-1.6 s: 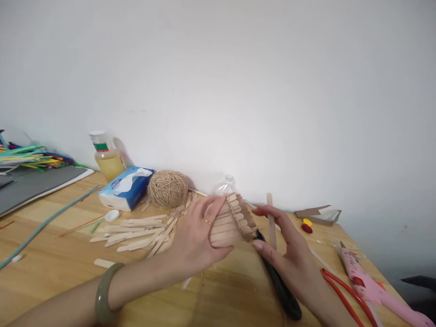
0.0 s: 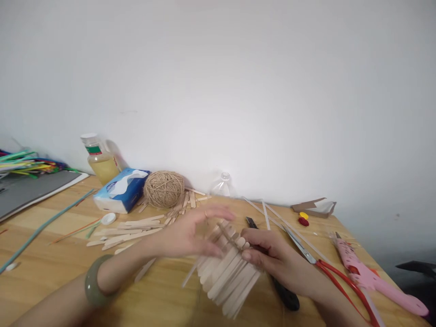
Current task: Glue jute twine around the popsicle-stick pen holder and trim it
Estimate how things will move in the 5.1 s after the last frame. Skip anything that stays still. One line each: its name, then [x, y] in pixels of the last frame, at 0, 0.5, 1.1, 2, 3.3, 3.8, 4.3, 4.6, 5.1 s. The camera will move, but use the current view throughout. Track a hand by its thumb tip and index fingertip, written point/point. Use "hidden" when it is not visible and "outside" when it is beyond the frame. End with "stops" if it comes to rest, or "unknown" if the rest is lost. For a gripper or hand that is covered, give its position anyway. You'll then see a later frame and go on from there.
popsicle-stick pen holder with twine: [229, 268] [223, 265] [228, 253] [228, 246] [236, 234] [248, 259] [241, 245] [235, 239] [234, 260]
single wooden popsicle stick: [248, 225] [241, 218] [245, 228] hidden hidden [290, 210] [281, 233] [272, 233] [262, 229]
left hand: [224, 249]/[233, 218] [225, 253]/[231, 214] [229, 249]/[226, 237] [233, 246]/[234, 238] [221, 229]/[216, 216] [221, 243]/[219, 229] [222, 251]/[222, 242] [224, 265]/[226, 257] [239, 246]/[239, 264]
right hand: [242, 248]/[248, 263] [243, 236]/[231, 232] [242, 243]/[231, 244] [240, 245]/[239, 255] [275, 230]/[259, 224] [266, 229]/[259, 219] [261, 239]/[256, 235] [259, 239]/[256, 249] [254, 239]/[249, 251]

